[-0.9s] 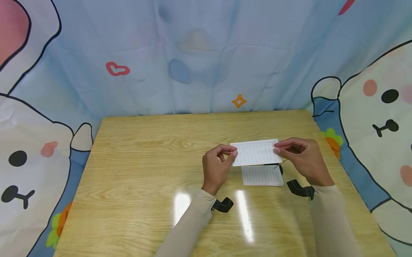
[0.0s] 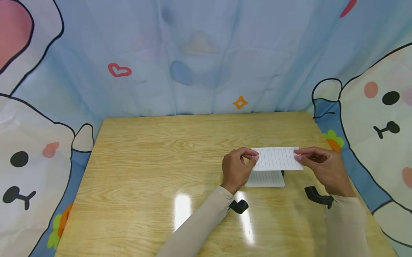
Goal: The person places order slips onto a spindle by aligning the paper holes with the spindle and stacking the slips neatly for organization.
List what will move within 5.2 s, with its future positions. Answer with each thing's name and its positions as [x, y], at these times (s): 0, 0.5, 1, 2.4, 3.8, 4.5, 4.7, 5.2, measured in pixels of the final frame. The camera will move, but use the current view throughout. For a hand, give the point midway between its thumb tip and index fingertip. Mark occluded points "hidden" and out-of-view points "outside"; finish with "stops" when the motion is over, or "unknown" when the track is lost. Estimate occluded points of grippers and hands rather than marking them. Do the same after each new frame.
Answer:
white lined paper slip: [277, 158] [278, 162] [277, 164] [275, 165] [272, 167] [268, 170] [267, 172] [265, 175]
left hand: [268, 154] [270, 156] [269, 158] [268, 159] [265, 161] [262, 165] [262, 167] [261, 169]
right hand: [304, 153] [306, 156] [305, 159] [303, 160] [298, 161] [294, 165] [293, 166] [291, 168]

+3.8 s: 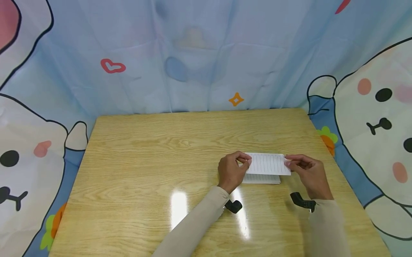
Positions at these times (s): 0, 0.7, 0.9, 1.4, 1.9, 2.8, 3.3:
white lined paper slip: [267, 164] [264, 167] [263, 169] [261, 172] [260, 173] stops
left hand: [261, 158] [258, 162] [257, 164] [256, 166] [255, 168] stops
right hand: [293, 158] [289, 162] [288, 163] [286, 165] stops

